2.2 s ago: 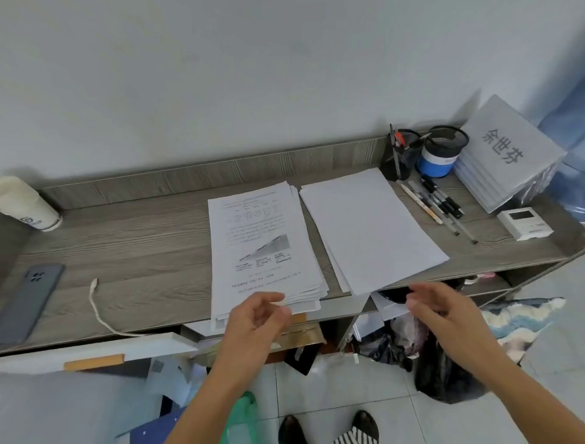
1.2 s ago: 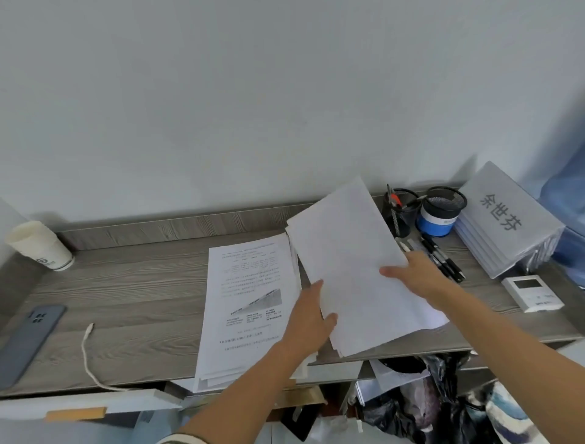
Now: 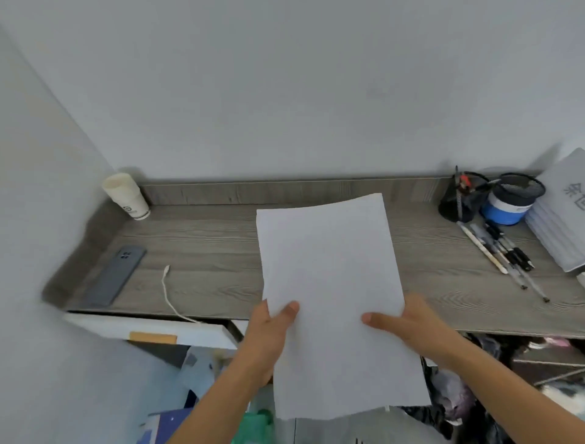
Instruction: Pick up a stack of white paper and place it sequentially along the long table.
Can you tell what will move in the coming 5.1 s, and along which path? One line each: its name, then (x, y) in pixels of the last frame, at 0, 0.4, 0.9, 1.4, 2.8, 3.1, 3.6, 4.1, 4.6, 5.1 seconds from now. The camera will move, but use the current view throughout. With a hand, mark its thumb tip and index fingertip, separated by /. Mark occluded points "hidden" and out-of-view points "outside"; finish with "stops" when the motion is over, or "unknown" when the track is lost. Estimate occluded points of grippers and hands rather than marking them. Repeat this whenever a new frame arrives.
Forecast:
stack of blank white paper: (336, 305) (276, 442) outside hidden hidden hidden hidden hidden hidden hidden
left hand: (296, 301)/(295, 294) outside outside unknown
right hand: (364, 318)/(358, 306) (361, 375)/(353, 370) outside unknown

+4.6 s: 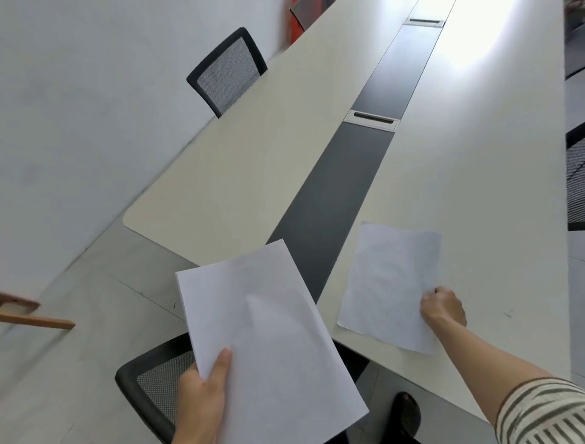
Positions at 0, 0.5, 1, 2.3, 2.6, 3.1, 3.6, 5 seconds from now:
stack of blank white paper: (267, 348) (331, 328) (579, 400) outside outside outside outside outside
white paper sheet: (391, 287) (411, 286) stops
left hand: (229, 349)/(231, 360) (295, 315)/(299, 315) (535, 366)/(539, 378) outside outside outside outside outside
right hand: (432, 296)/(428, 302) (470, 299)/(484, 297) outside outside outside outside outside (545, 103)/(536, 106)

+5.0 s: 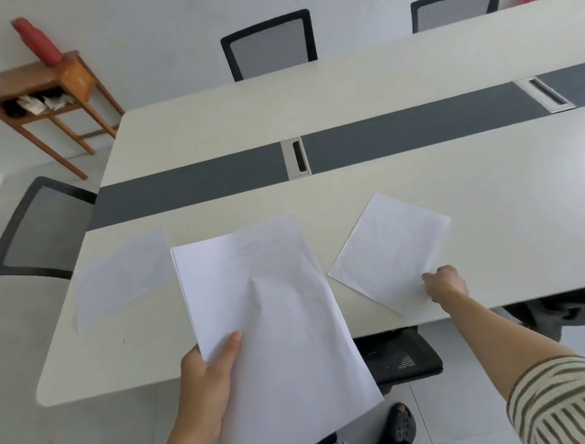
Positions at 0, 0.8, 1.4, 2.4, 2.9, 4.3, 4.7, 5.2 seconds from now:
stack of blank white paper: (272, 334) (469, 403) outside outside outside outside outside outside
white paper sheet: (391, 252) (383, 241) (383, 241) (383, 241) (383, 241) (383, 241) (383, 241) hidden
left hand: (238, 333)/(237, 326) (424, 365)/(421, 365) outside outside outside outside outside outside
right hand: (429, 278)/(436, 277) outside outside outside outside outside outside outside

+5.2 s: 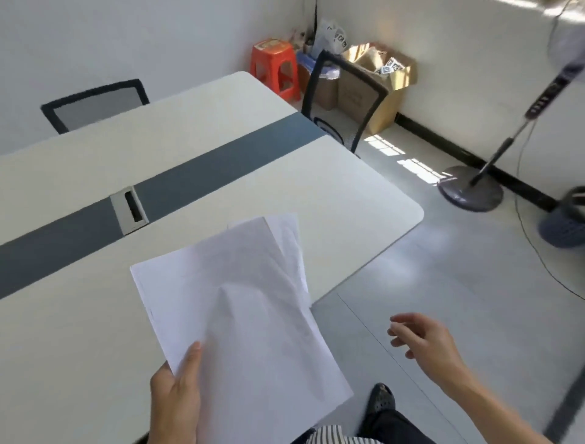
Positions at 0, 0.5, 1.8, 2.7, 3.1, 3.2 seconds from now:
stack of blank white paper: (242, 334) (453, 308) (496, 106) (383, 46) (355, 48) (351, 48)
left hand: (200, 339)/(204, 338) (420, 302)/(403, 297) (484, 101)/(480, 107) (379, 41)/(370, 50) (359, 42)/(355, 54) (358, 44)/(358, 55)
right hand: (394, 327)/(389, 325) outside (583, 134)/(582, 131) (438, 38)/(436, 36) (384, 32)/(383, 31) (374, 28)/(373, 27)

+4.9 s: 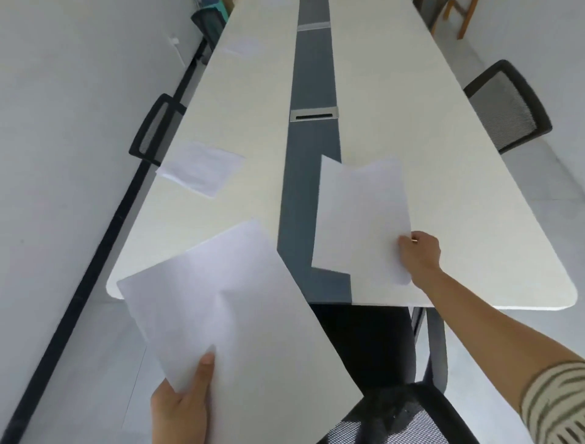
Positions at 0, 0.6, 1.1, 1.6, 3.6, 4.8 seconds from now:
stack of blank white paper: (242, 339) (253, 328) (378, 333) outside outside (555, 26)
white paper sheet: (362, 220) (368, 250) stops
left hand: (214, 348)/(215, 365) (223, 337)/(221, 353) (350, 335)/(331, 324) outside outside (567, 34)/(574, 32)
right hand: (406, 244)/(407, 250) (417, 290)/(418, 293) outside outside outside outside

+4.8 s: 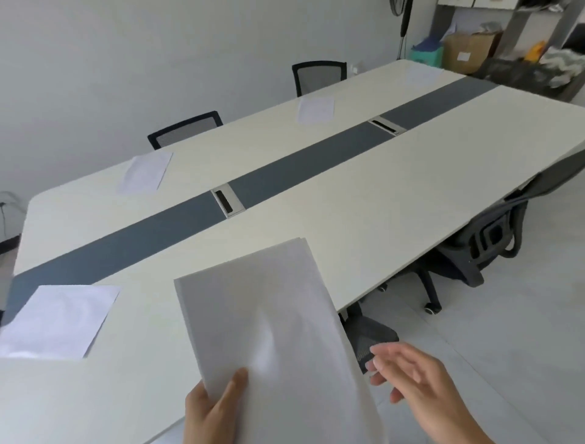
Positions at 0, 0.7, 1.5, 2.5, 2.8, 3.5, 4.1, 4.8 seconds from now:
stack of blank white paper: (274, 346) (245, 303) (204, 316) (363, 269) (509, 279) outside outside (574, 119)
left hand: (244, 370)/(247, 379) (212, 329)/(211, 332) (195, 333)/(194, 343) (356, 280)/(346, 287) (504, 287)/(482, 286) outside outside (570, 121)/(571, 124)
right hand: (374, 361)/(369, 357) (308, 273)/(307, 281) (344, 251)/(346, 258) (533, 364)/(524, 352) outside outside outside outside

